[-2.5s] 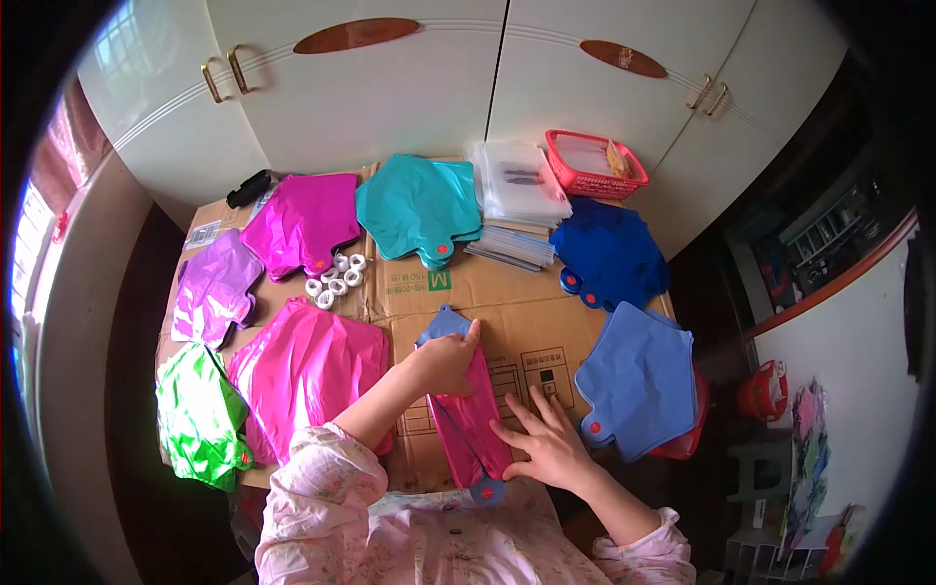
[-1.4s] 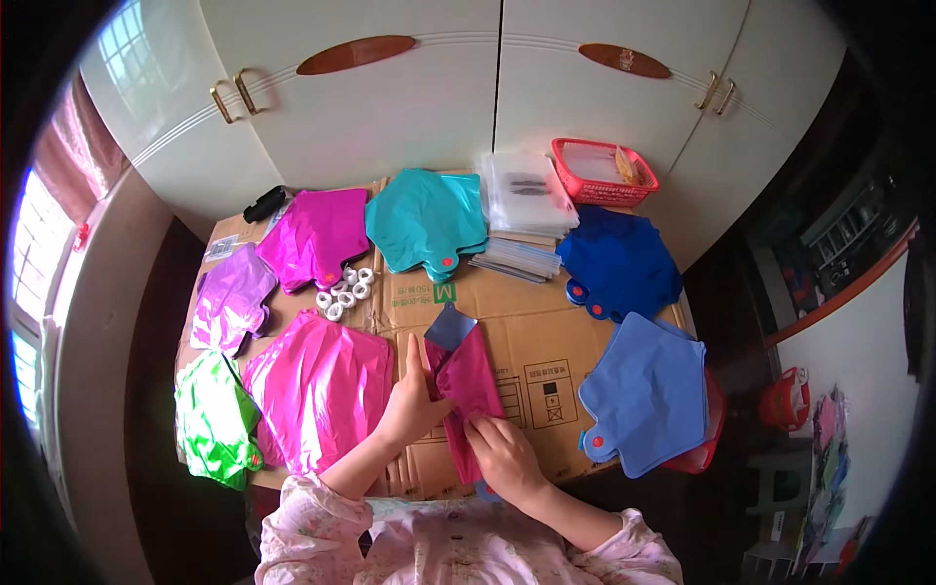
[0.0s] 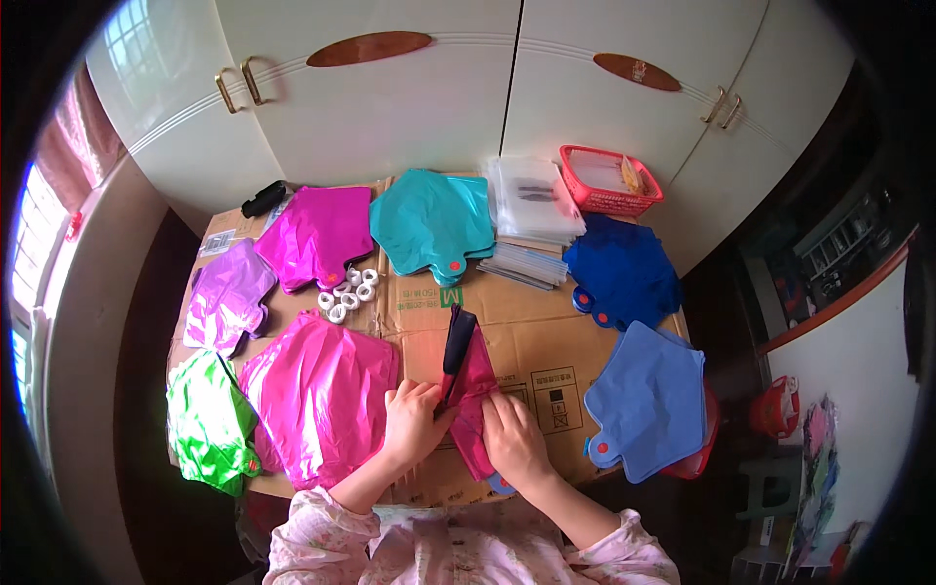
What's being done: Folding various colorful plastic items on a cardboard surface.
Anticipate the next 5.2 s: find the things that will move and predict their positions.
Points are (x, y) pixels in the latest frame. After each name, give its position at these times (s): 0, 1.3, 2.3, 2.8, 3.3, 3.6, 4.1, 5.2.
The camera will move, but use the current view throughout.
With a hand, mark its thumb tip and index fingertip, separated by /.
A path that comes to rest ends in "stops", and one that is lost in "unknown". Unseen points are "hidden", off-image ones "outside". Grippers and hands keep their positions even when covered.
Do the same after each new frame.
pink and blue folded foil balloon bundle: (469, 395) (483, 426) (494, 440) (495, 442) (497, 446) (495, 447) (486, 462) (480, 476)
left hand: (457, 411)/(442, 401) (448, 428)/(460, 406) (442, 447)/(459, 415) (444, 449)/(459, 416) (442, 453)/(459, 421) (443, 454)/(460, 422) (457, 498)/(466, 456) (446, 470)/(424, 487)
right hand: (489, 422)/(487, 399) (489, 431)/(499, 394) (495, 431)/(503, 389) (516, 408)/(500, 380) (501, 406)/(486, 397) (512, 431)/(487, 422) (509, 458)/(485, 446) (512, 476)/(527, 467)

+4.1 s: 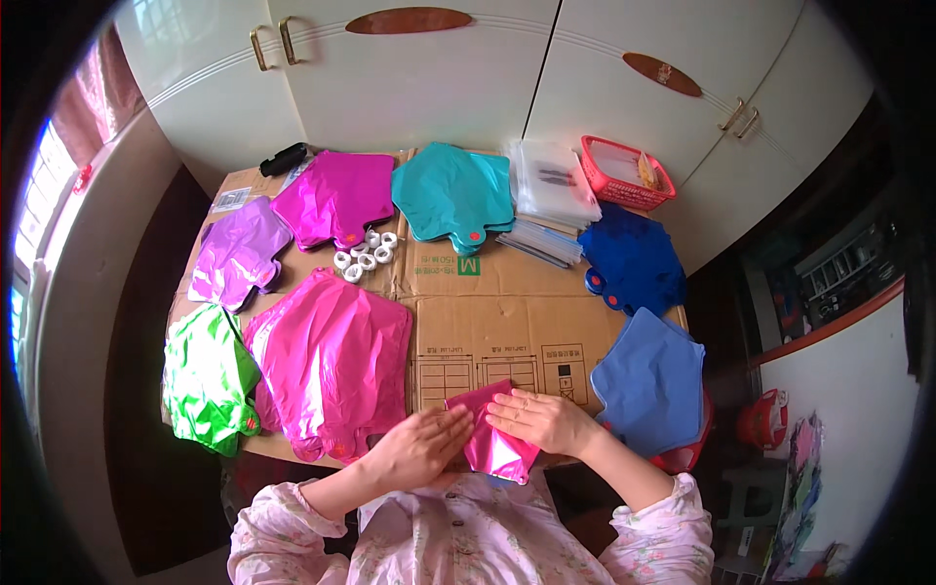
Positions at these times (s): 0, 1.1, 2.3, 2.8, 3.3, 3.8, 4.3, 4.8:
pink and blue folded foil balloon bundle: (491, 431) (486, 443) (485, 412) (479, 409) (477, 388) (482, 357) (490, 377) (483, 373)
left hand: (460, 467)/(472, 424) (452, 436)/(428, 453) (454, 399)/(453, 403) (442, 396)/(445, 397) (451, 382)/(449, 390) (447, 358)/(442, 339) (455, 390)/(461, 371) (468, 403)/(473, 381)
right hand: (513, 429)/(491, 415) (519, 445)/(534, 436) (514, 393)/(509, 390) (523, 435)/(498, 423) (508, 402)/(511, 381) (515, 389)/(515, 378) (529, 422)/(521, 420) (483, 398)/(487, 345)

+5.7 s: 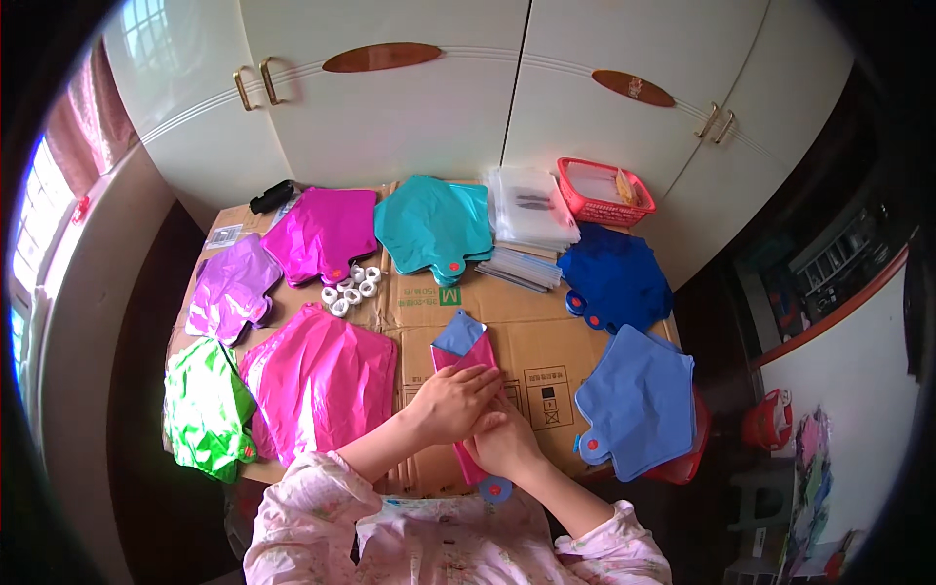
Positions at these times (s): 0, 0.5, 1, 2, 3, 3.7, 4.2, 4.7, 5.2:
pink and blue folded foil balloon bundle: (469, 404) (469, 402) (472, 395) (473, 392) (490, 439) (494, 447) (490, 453) (486, 454) (478, 475)
left hand: (500, 419)/(497, 377) (481, 359)/(483, 330) (452, 387)/(436, 344) (454, 402)/(440, 390) (446, 427)/(464, 405) (444, 439)/(462, 408) (447, 453)/(461, 413) (450, 496)/(464, 444) (437, 502)/(452, 486)
right hand: (465, 429)/(467, 405) (465, 429)/(462, 391) (465, 431)/(461, 401) (474, 432)/(469, 411) (488, 454)/(490, 412) (501, 410)/(487, 401) (498, 447)/(474, 434) (498, 452)/(474, 436) (494, 488)/(470, 459)

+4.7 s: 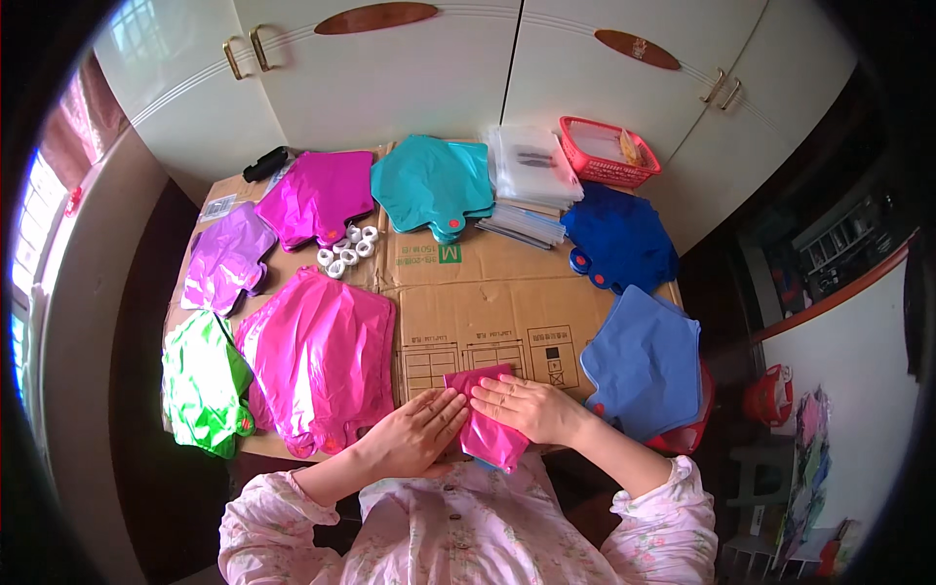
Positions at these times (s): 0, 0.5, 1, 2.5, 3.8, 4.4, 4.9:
pink and blue folded foil balloon bundle: (488, 418) (480, 440) (473, 423) (488, 396) (488, 408) (484, 411) (478, 410)
left hand: (452, 463)/(466, 408) (439, 469)/(454, 453) (438, 429)/(435, 421) (462, 379)/(456, 366) (447, 401)/(450, 392) (447, 403)/(453, 392) (443, 407)/(444, 398)
right hand: (502, 416)/(476, 400) (497, 454)/(472, 423) (503, 425)/(508, 421) (511, 358)/(502, 354) (503, 377)/(497, 369) (498, 388)/(493, 378) (494, 387)/(491, 382)

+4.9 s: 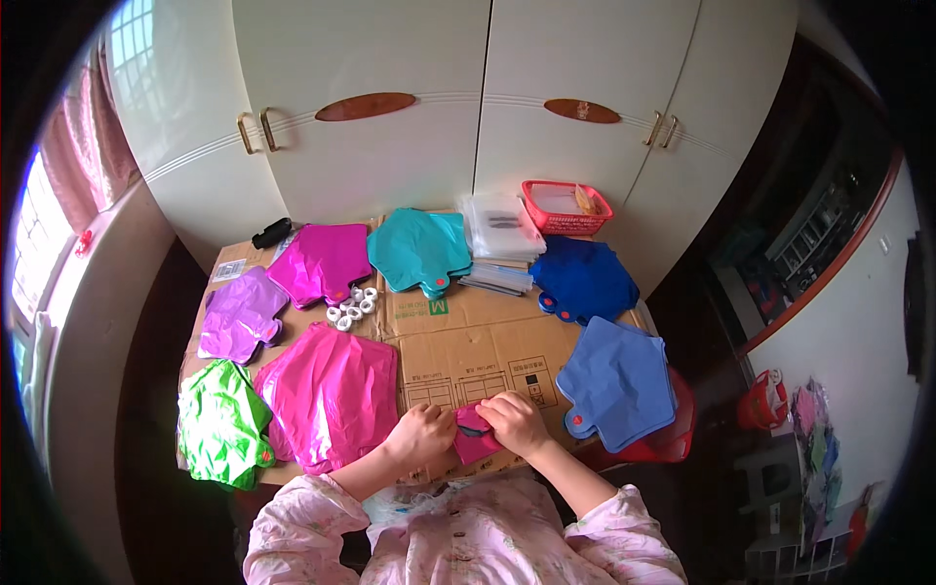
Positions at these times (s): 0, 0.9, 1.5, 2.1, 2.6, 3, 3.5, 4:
left hand: (444, 435)/(444, 427) (448, 452)/(451, 423) (481, 486)/(469, 429) (476, 485)/(471, 458) (460, 473)/(459, 450) (458, 453)/(452, 414) (465, 367)/(469, 333) (493, 334)/(476, 293)
right hand: (487, 413)/(484, 409) (492, 424)/(485, 416) (497, 433)/(490, 418) (476, 438)/(461, 418) (480, 441)/(463, 420) (473, 446)/(464, 417) (462, 451)/(459, 415) (461, 454)/(458, 419)

